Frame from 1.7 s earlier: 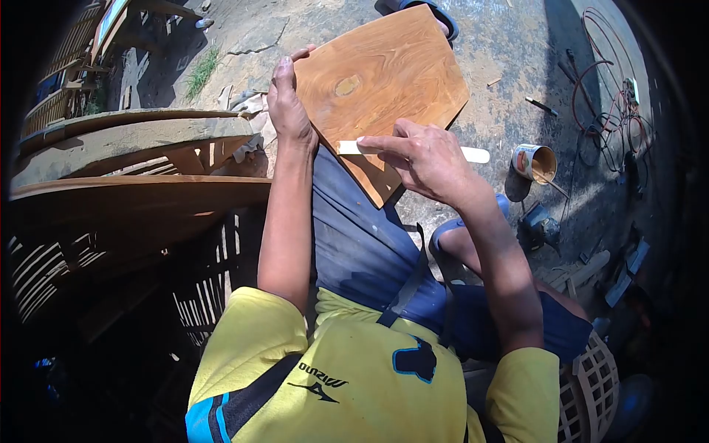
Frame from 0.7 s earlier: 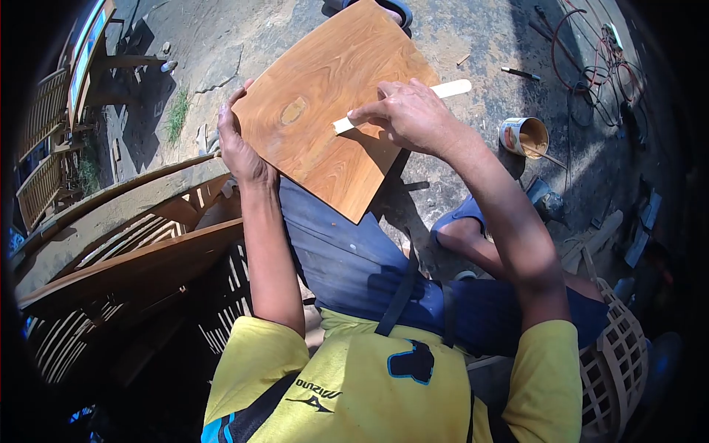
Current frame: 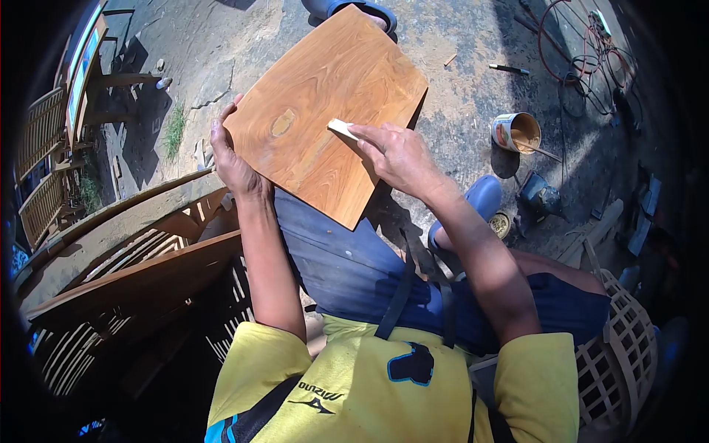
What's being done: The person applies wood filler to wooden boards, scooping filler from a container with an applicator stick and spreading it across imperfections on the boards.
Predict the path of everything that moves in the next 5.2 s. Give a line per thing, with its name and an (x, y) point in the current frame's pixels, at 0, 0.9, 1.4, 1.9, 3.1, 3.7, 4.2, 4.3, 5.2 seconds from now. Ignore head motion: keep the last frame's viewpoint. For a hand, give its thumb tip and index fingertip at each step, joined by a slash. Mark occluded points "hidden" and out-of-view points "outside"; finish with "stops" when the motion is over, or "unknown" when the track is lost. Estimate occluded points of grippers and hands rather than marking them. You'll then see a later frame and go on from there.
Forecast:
wooden board: (327, 114) (330, 109) (332, 107) (334, 104) (329, 108) (335, 104) (338, 102) stops
flat white applicator stick: (382, 148) (395, 120) (397, 121) (401, 114) (389, 127) (399, 109) (409, 100) (416, 105) (407, 93)
right hand: (366, 146)/(359, 131) (364, 132)/(354, 125) (383, 114)/(378, 103) (387, 107)/(381, 95) (369, 105)/(373, 120) (398, 93)/(386, 91) (397, 92)/(390, 84) (403, 92)/(395, 84) (398, 81)/(394, 72)

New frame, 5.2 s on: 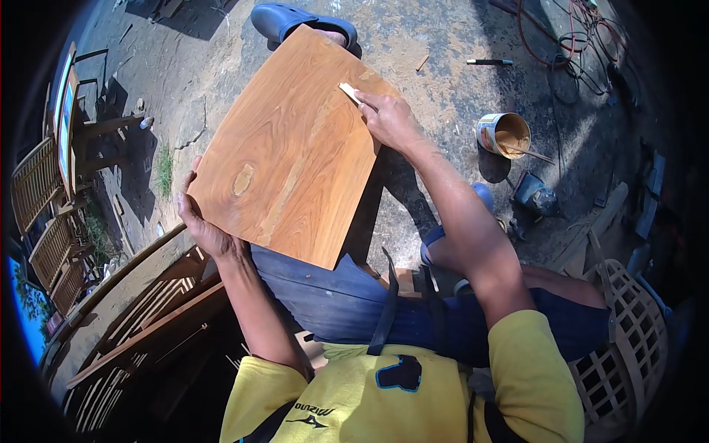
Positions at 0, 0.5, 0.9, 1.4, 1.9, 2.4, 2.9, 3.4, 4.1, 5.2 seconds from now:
wooden board: (294, 145) (288, 149) (289, 149) (290, 145) (294, 144) (294, 143) (294, 142) (294, 143) (288, 175) (264, 189)
flat white applicator stick: (373, 115) (371, 115) (367, 152) (376, 112) (387, 92) (389, 96) (388, 84) (389, 84) (364, 140) (310, 263)
right hand: (361, 104)/(357, 94) (353, 93)/(351, 95) (345, 126)/(347, 121) (363, 103)/(360, 91) (370, 89)/(364, 78) (369, 91)/(363, 80) (377, 84)/(373, 66) (383, 81)/(365, 67) (354, 149)/(338, 129) (296, 265)/(283, 251)

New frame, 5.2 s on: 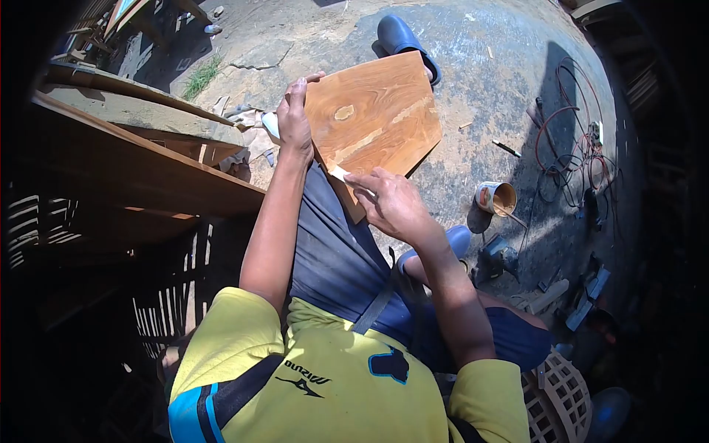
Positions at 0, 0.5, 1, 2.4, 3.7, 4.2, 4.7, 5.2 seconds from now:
wooden board: (371, 125) (380, 126) (410, 136) (467, 140) (482, 101) (459, 91) (424, 116) (412, 113)
flat white applicator stick: (374, 196) (430, 196) (451, 201) (474, 203) (541, 164) (513, 201) (508, 210) (505, 209)
left hand: (301, 80)/(321, 77) (299, 79)/(313, 69) (335, 98)/(344, 86) (473, 75)/(473, 72) (441, 92)/(435, 67) (421, 48)/(413, 39) (359, 111)/(352, 96) (343, 103)/(339, 99)
right hand: (361, 193)/(354, 177) (429, 197)/(426, 183) (434, 195)/(427, 198) (470, 188)/(458, 179) (533, 161)/(536, 167) (512, 198)/(510, 199) (512, 209)/(507, 208) (507, 208)/(505, 206)

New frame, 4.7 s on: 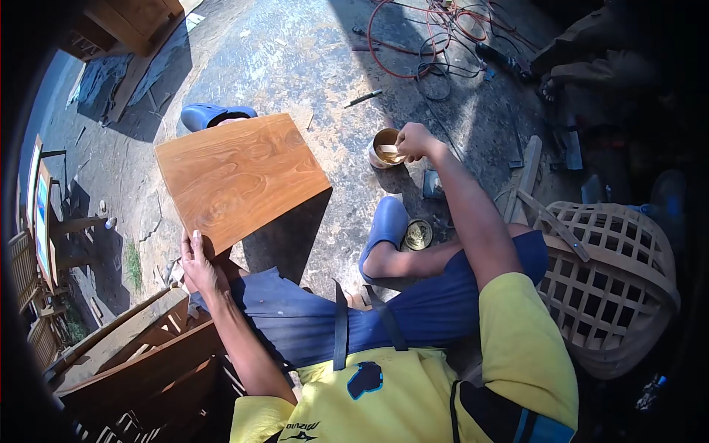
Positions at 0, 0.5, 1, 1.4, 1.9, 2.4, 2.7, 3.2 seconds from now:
wooden board: (241, 177) (238, 180) (236, 184) (232, 186) (227, 185) (218, 186) (219, 186) (225, 186)
flat white applicator stick: (401, 151) (399, 152) (408, 143) (320, 181) (246, 208) (212, 206) (217, 193) (256, 168)
left hand: (194, 232)/(188, 222) (190, 230)/(189, 227) (181, 227)/(183, 226) (176, 228)/(187, 232) (174, 226)/(186, 234) (179, 227)/(183, 234) stops
right hand: (403, 147)/(400, 148) (398, 150)/(397, 149) (404, 142)/(401, 141) (311, 167)/(304, 165) (244, 208)/(237, 202) (204, 211)/(195, 202) (204, 204)/(191, 200) (245, 177)/(232, 178)

